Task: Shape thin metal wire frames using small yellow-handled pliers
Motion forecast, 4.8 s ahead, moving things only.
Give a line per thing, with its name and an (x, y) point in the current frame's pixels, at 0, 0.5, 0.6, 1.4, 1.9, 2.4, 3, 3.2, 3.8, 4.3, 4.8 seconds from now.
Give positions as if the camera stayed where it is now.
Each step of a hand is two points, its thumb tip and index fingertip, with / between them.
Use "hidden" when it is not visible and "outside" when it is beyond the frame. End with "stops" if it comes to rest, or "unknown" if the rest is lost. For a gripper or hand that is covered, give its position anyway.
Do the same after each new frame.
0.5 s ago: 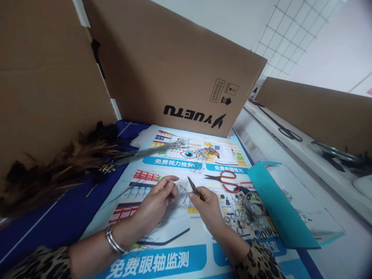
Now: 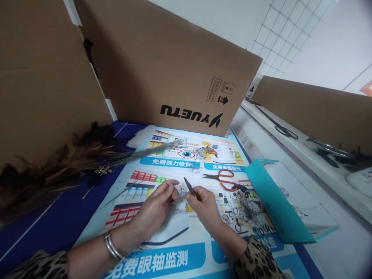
small yellow-handled pliers: (192, 191) (192, 191) (191, 192) (193, 191) (194, 192) (198, 190) (201, 186) (198, 179) (192, 177) (195, 188) (193, 193)
thin metal wire frame: (180, 199) (179, 202) (179, 204) (181, 203) (181, 203) (178, 205) (175, 204) (174, 202) (173, 203) (175, 205) (176, 207)
left hand: (173, 185)/(179, 184) (179, 190)/(183, 184) (181, 193)/(184, 187) (180, 196)/(179, 198) (181, 197)/(180, 200) (178, 192)/(178, 195) (176, 193)/(175, 194) (175, 193)/(175, 194) (175, 192)/(175, 193) (177, 194)/(175, 196) (178, 196)/(177, 200)
right hand: (188, 195)/(190, 200) (189, 197)/(191, 202) (188, 199)/(190, 203) (190, 198)/(190, 201) (190, 199)/(191, 202) (194, 195)/(196, 199) (202, 189)/(206, 188) (200, 181)/(203, 180) (197, 178)/(198, 179) (198, 190)/(201, 190) (198, 193)/(200, 194)

